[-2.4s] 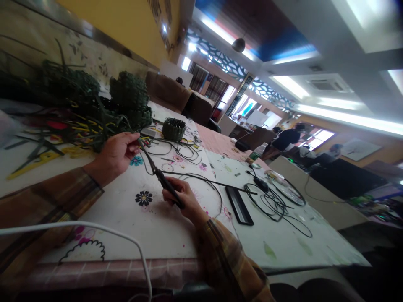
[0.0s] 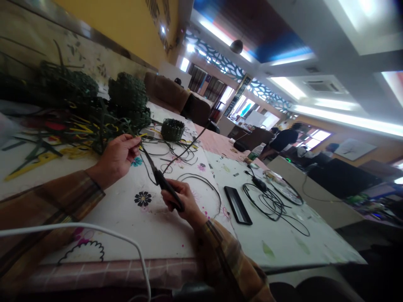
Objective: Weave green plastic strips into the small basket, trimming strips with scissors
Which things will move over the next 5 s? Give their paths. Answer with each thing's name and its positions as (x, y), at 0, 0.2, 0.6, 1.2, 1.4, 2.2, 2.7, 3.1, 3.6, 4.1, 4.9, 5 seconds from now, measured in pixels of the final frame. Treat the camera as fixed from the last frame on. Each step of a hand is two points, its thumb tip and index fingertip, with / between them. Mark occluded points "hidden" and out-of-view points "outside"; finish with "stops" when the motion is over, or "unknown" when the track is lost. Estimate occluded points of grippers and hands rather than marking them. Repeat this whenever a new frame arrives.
long green plastic strip: (166, 169) (166, 168) (166, 168) (151, 189) (153, 190) (152, 192) (151, 193) (152, 197) stops
left hand: (145, 139)/(133, 141) (146, 141)/(134, 143) (146, 140)/(135, 143) (147, 143)/(135, 146) (146, 142)/(136, 145) (145, 140)/(136, 144) (149, 143)/(138, 148) (145, 139)/(134, 144) stops

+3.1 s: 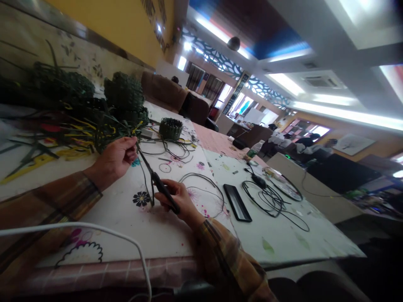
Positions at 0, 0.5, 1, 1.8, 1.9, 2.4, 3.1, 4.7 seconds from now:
black-handled scissors: (157, 181) (158, 183) (159, 180) (157, 180) (158, 180) (158, 180) (158, 182) (169, 176)
long green plastic strip: (150, 197) (151, 198) (150, 198) (149, 197) (150, 197) (150, 197) (152, 198) (152, 207)
left hand: (141, 139)/(130, 144) (141, 141)/(133, 144) (143, 141)/(133, 142) (141, 139)/(131, 140) (142, 141)/(133, 142) (143, 142)/(135, 143) (140, 141)/(131, 142) (127, 120)/(136, 127)
right hand: (152, 195)/(153, 185) (152, 196)/(152, 186) (153, 196)/(154, 184) (153, 196)/(154, 186) (152, 197)/(154, 185) (152, 197)/(154, 187) (156, 194)/(154, 186) (172, 190)/(167, 183)

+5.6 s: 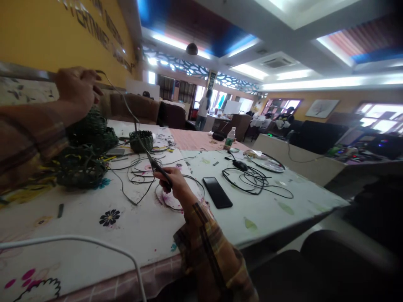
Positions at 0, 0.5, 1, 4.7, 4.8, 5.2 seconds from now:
black-handled scissors: (157, 167) (150, 173) (156, 169) (118, 193) stops
right hand: (152, 173)/(157, 175) (143, 181)/(148, 181) (149, 174)/(152, 175) (110, 206)/(121, 205) stops

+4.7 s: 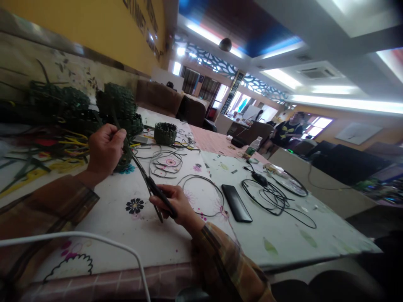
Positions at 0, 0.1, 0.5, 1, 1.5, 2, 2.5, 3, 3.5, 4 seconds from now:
long green plastic strip: hidden (159, 218) (159, 221) (160, 225) (160, 227) (160, 228) (160, 229) (160, 230) (159, 231) (163, 228)

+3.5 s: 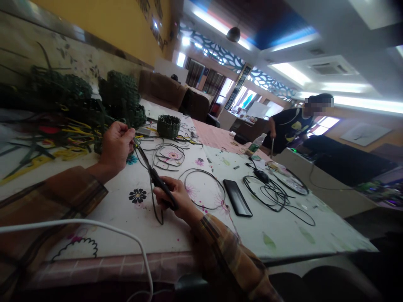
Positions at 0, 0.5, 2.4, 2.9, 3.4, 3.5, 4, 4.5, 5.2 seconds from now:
black-handled scissors: (156, 177) (159, 177) (195, 172) stops
long green plastic strip: (161, 221) (165, 218) hidden hidden (161, 188) (171, 199) (171, 209) (190, 167) (158, 203)
right hand: (151, 191)/(151, 185) (157, 187)/(157, 190) (190, 181)/(196, 169) (194, 166)/(196, 163) (151, 162)/(153, 168) (164, 160)/(164, 165) (148, 171)/(151, 178) (188, 160)/(193, 167) (194, 166)/(198, 164)

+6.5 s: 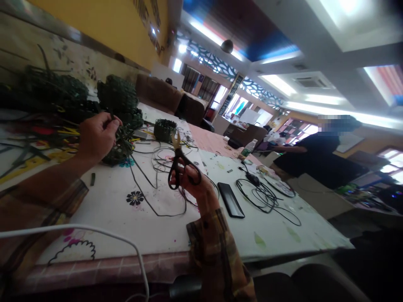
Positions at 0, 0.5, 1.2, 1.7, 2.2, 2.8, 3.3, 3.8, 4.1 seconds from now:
black-handled scissors: hidden (150, 183) (149, 179) (152, 177) (152, 175) (146, 174) (142, 174) stops
long green plastic strip: (151, 206) (151, 204) (168, 199) (169, 201) (171, 193) (167, 196) (165, 191) (165, 198) (165, 200)
left hand: (117, 122)/(121, 124) (113, 116)/(107, 123) (109, 116)/(108, 123) (109, 115)/(108, 123) (126, 128)/(122, 135) (125, 131)/(121, 135) (124, 129)/(121, 133) (130, 133)/(125, 138) (123, 128)/(121, 134)
right hand: (183, 167)/(178, 165) (153, 202)/(149, 190) (153, 196)/(148, 182) (156, 193)/(150, 180) (153, 192)/(149, 177) (150, 191)/(147, 178) (147, 191)/(146, 182) (147, 191)/(145, 177) (145, 194)/(142, 179)

